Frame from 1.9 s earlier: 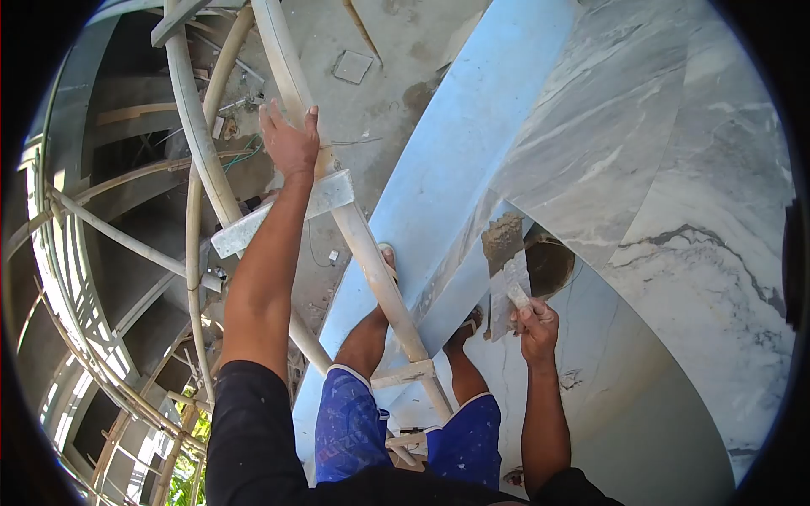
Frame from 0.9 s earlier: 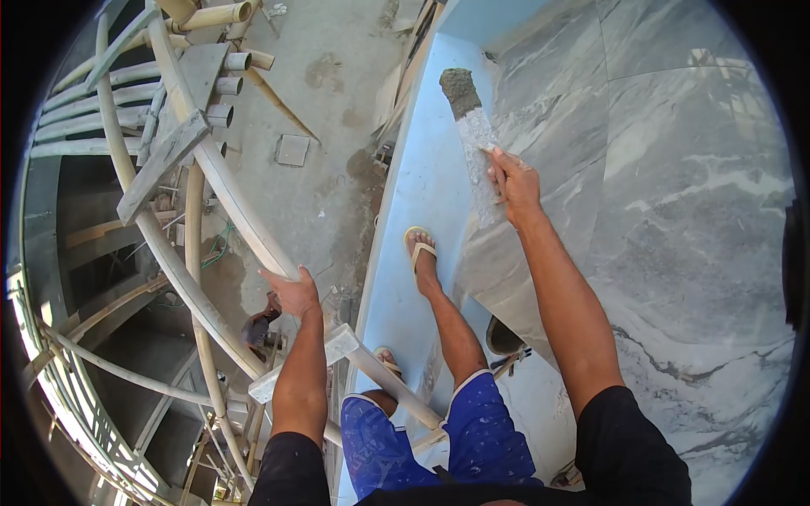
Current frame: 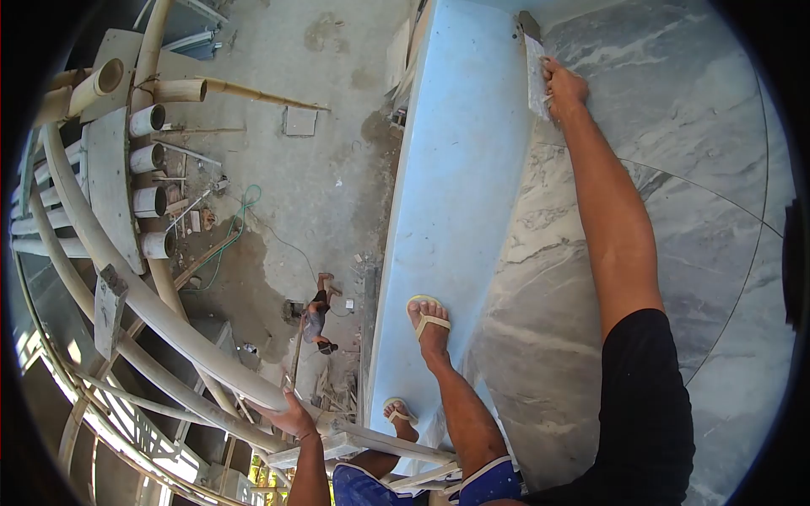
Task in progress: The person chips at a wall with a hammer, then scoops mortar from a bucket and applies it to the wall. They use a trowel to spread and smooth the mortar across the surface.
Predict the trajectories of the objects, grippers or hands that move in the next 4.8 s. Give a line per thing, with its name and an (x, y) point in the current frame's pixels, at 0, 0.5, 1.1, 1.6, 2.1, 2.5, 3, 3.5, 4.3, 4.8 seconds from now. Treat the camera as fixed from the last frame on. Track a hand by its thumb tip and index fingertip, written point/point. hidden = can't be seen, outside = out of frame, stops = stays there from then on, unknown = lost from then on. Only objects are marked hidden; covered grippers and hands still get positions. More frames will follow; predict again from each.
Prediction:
metal plastering trowel: (537, 73) (527, 75) (524, 71) (524, 75) (520, 82) (501, 85) (519, 73) (526, 73) (543, 56) (541, 62)
right hand: (543, 64)/(543, 63) (547, 70)/(537, 78) (542, 65)/(534, 73) (542, 69)/(534, 78) (534, 72)/(541, 81) (512, 76)/(528, 82) (534, 62)/(546, 73) (545, 61)/(538, 73) (551, 41)/(556, 49) (551, 48)/(553, 57)

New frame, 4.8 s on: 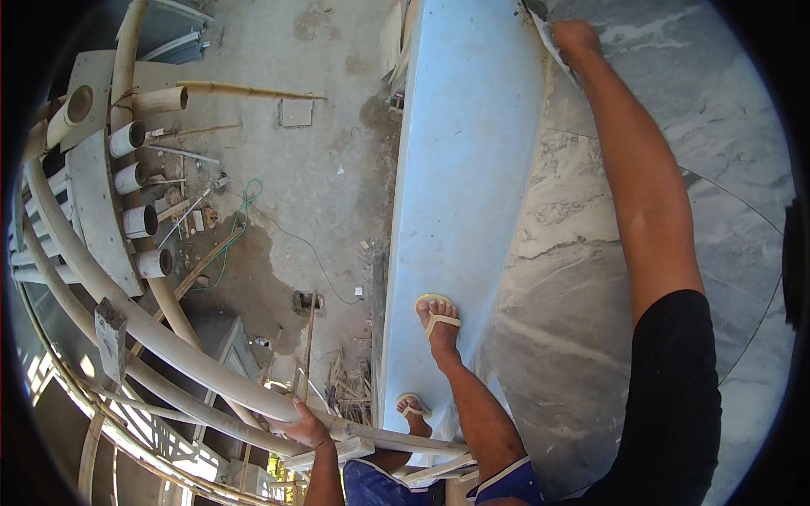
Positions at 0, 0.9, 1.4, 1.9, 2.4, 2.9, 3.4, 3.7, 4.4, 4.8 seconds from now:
metal plastering trowel: (548, 40) (533, 58) (481, 125) (408, 287) outside (542, 437) (543, 390) (541, 393) (537, 422) (545, 433)
left hand: (295, 398)/(261, 413) (295, 399)/(263, 413) (295, 402)/(260, 410) (299, 410)/(256, 418) (300, 416)/(259, 420) (305, 408)/(273, 411) stops
right hand: (558, 25)/(560, 36) (553, 52)/(555, 64) (473, 134)/(489, 130) (387, 302)/(417, 271) outside (540, 443)/(548, 437) (536, 387)/(542, 383) (544, 396)/(542, 394) (542, 428)/(539, 428) (552, 440)/(548, 437)

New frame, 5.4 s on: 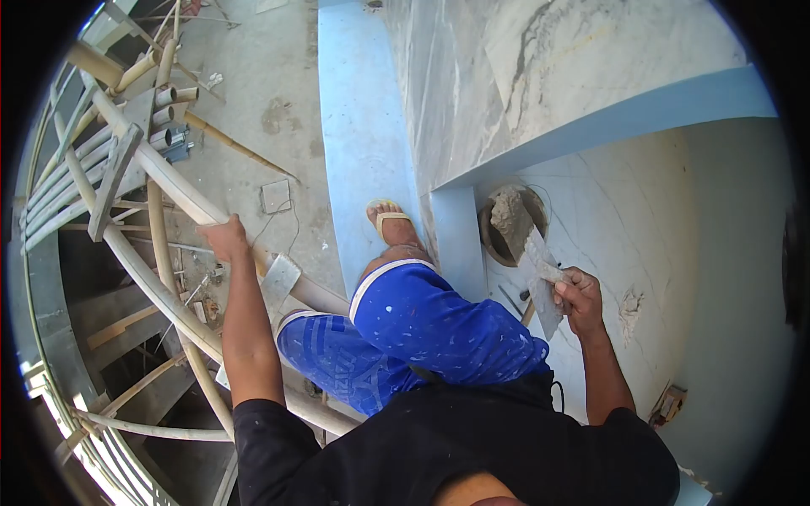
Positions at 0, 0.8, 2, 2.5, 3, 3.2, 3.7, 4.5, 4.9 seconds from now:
metal plastering trowel: (537, 266) (335, 51) (379, 10) stops
right hand: (559, 282)/(552, 280) (332, 38)/(337, 44) (366, 19)/(370, 17) (367, 20)/(374, 16) (363, 18)/(368, 18) (366, 18)/(370, 17) (367, 19)/(373, 16) (367, 20)/(373, 15) (363, 18)/(367, 19)

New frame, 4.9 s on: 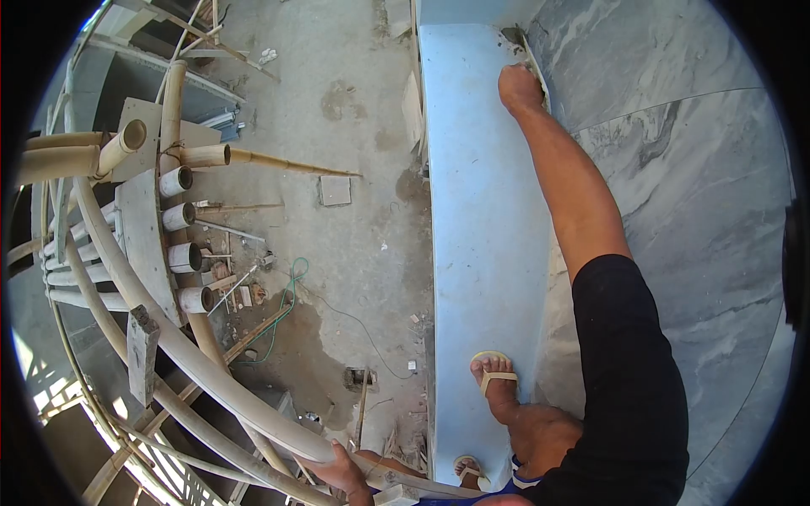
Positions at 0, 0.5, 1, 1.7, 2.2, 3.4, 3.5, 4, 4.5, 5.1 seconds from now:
metal plastering trowel: (534, 66) (530, 65) (526, 66) (538, 70) (506, 100) (623, 485) (617, 459) (592, 414) (604, 434) outside
right hand: (512, 75)/(514, 74) (509, 75)/(509, 76) (512, 79)/(519, 68) (519, 87)/(529, 73) (491, 128)/(502, 104) (626, 493)/(627, 486) (618, 462)/(623, 457) (595, 409)/(597, 407) (606, 445)/(602, 441) outside

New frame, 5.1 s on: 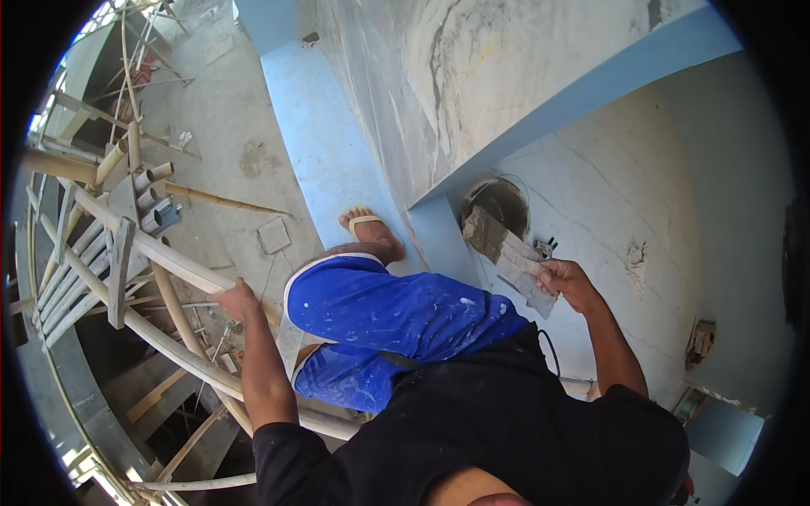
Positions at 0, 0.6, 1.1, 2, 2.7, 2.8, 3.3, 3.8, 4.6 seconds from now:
metal plastering trowel: (514, 261) (281, 120) (311, 56) (317, 45) (316, 48) (306, 57) (307, 57) stops
right hand: (539, 277)/(532, 276) (286, 107)/(285, 116) (307, 54)/(311, 57) (308, 55)/(312, 52) (305, 56)/(311, 54) (302, 56)/(310, 56) (303, 52)/(310, 58) (305, 52)/(315, 54) (310, 52)/(321, 53)

